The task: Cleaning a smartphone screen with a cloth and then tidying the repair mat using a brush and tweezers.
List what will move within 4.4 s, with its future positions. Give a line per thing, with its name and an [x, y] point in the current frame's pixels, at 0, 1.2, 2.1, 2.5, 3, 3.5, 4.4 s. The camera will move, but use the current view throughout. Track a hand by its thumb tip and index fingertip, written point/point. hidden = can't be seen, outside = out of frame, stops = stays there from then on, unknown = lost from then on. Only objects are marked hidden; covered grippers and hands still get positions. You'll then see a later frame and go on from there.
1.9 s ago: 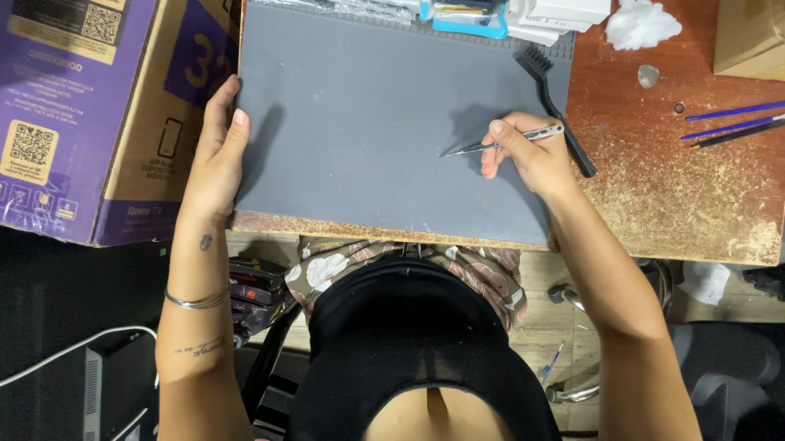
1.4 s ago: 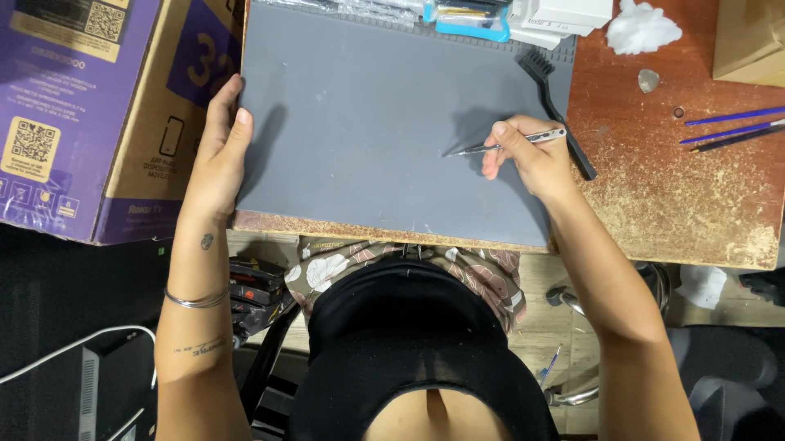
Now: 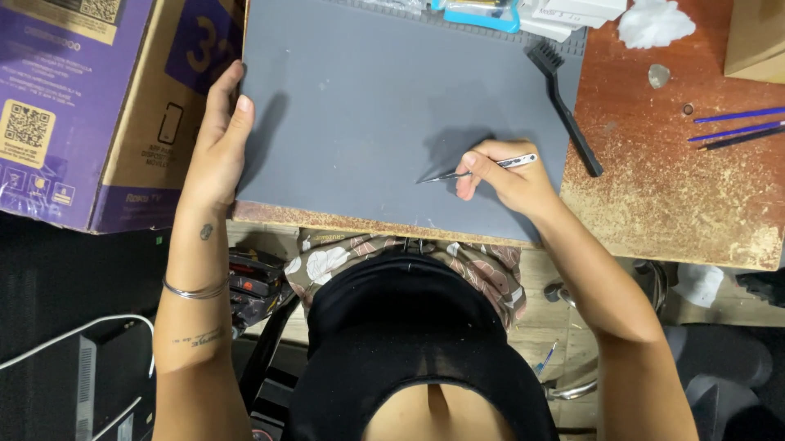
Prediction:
metal tweezers: [476, 170] [365, 164] [365, 164] [365, 166] [370, 165] [527, 113] [537, 135]
black cleaning brush: [562, 108] [562, 108] [562, 108] [562, 108] [562, 108] [559, 105] [497, 196]
right hand: [465, 160]/[461, 175] [369, 148]/[367, 166] [373, 147]/[368, 161] [370, 148]/[365, 160] [378, 141]/[373, 159] [541, 149]/[541, 94] [514, 218]/[489, 203]

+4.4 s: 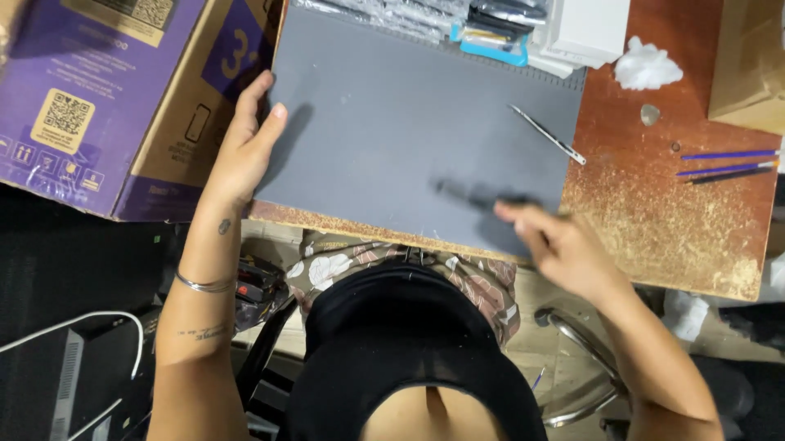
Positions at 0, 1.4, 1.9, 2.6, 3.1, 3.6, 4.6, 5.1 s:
metal tweezers: [548, 135] [548, 135] [548, 135] [539, 159] [531, 144] [548, 185] [547, 210] [471, 132]
black cleaning brush: [500, 208] [485, 173] [556, 125] [639, 190] [637, 192] [581, 229] [647, 202] [629, 167]
left hand: [283, 106]/[268, 74] [306, 141]/[265, 91] [497, 214]/[473, 166] [528, 150]/[523, 124] [511, 145]/[501, 142] [505, 184]/[519, 201] [502, 222]/[526, 196] [453, 142]/[455, 129]
right hand: [518, 228]/[495, 213] [473, 191]/[481, 177] [545, 152]/[547, 167] [630, 217]/[618, 203] [624, 218]/[613, 204] [573, 240]/[582, 230] [640, 232]/[647, 216] [621, 182]/[628, 185]

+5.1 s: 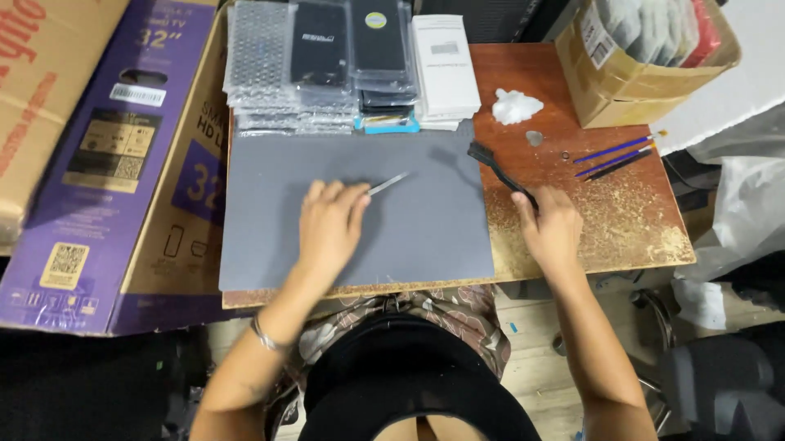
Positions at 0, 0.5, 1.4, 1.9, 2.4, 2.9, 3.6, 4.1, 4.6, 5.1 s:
black cleaning brush: [512, 184] [418, 163] [402, 170] [402, 170] [506, 231] [529, 256] [489, 252] [481, 254] [528, 233] [525, 73]
small translucent pry pick: [534, 138] [534, 138] [536, 141] [414, 212] [442, 211] [483, 229] [435, 234] [430, 234] [405, 199] hidden
left hand: [365, 201]/[366, 191] [363, 179]/[365, 176] [393, 225]/[394, 222] [407, 214]/[411, 210] [438, 221]/[441, 208] [477, 236]/[483, 227] [395, 190]/[472, 196] [403, 194]/[462, 193] [420, 203]/[422, 193] [396, 210]/[396, 191]
right hand: [516, 196]/[525, 197] [426, 170]/[430, 164] [533, 147]/[545, 135] [425, 195]/[424, 170] [522, 242]/[529, 250] [535, 259]/[536, 272] [507, 265]/[512, 275] [490, 262]/[498, 276] [543, 246]/[537, 263] [515, 100]/[526, 96]

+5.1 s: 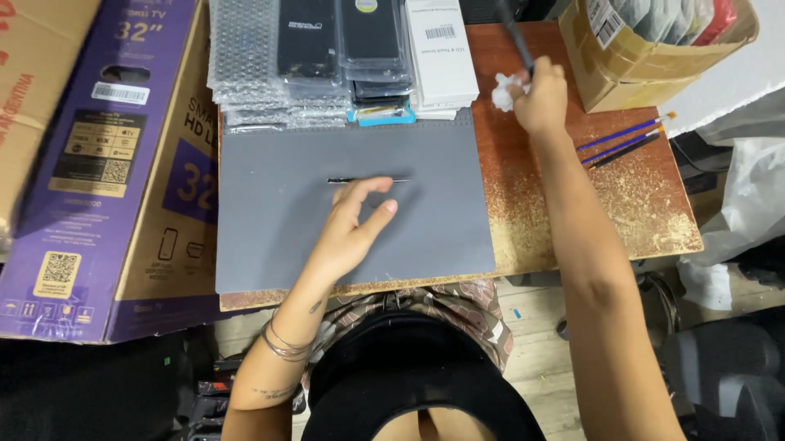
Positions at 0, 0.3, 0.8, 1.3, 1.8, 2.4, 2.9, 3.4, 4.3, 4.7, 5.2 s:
black cleaning brush: [525, 55] [615, 102] [456, 148] [568, 242] [579, 151] [617, 267] [560, 94] [644, 233] [587, 273] [587, 267] [586, 261]
white cotton wad: [508, 92] [562, 127] [444, 169] stops
left hand: [391, 206]/[391, 186] [412, 214]/[415, 198] [379, 219]/[382, 204] [368, 229]/[374, 213] [421, 237]/[429, 225] [425, 247]/[433, 235] [414, 258]/[423, 244] [448, 256]/[456, 242] [436, 267]/[449, 251] [417, 266]/[428, 253] [427, 267]/[437, 254]
right hand: [515, 85]/[527, 80] [566, 122]/[596, 127] [444, 169]/[459, 148] [563, 255]/[589, 270] [582, 158]/[573, 135] [628, 281]/[577, 268] [577, 92]/[544, 85] [669, 231]/[625, 224] [590, 280]/[571, 264] [698, 236]/[696, 244] [605, 285]/[575, 248]

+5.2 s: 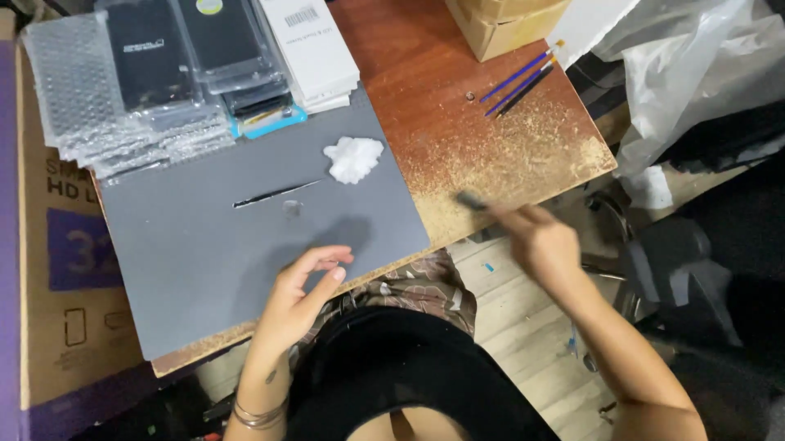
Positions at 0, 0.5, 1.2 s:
black cleaning brush: [505, 216] [463, 150] [394, 190]
left hand: [339, 271]/[349, 254] [327, 271]/[332, 250] [292, 289]/[261, 220]
right hand: [528, 234]/[492, 206] [472, 164]/[460, 138] [410, 232]/[376, 147]

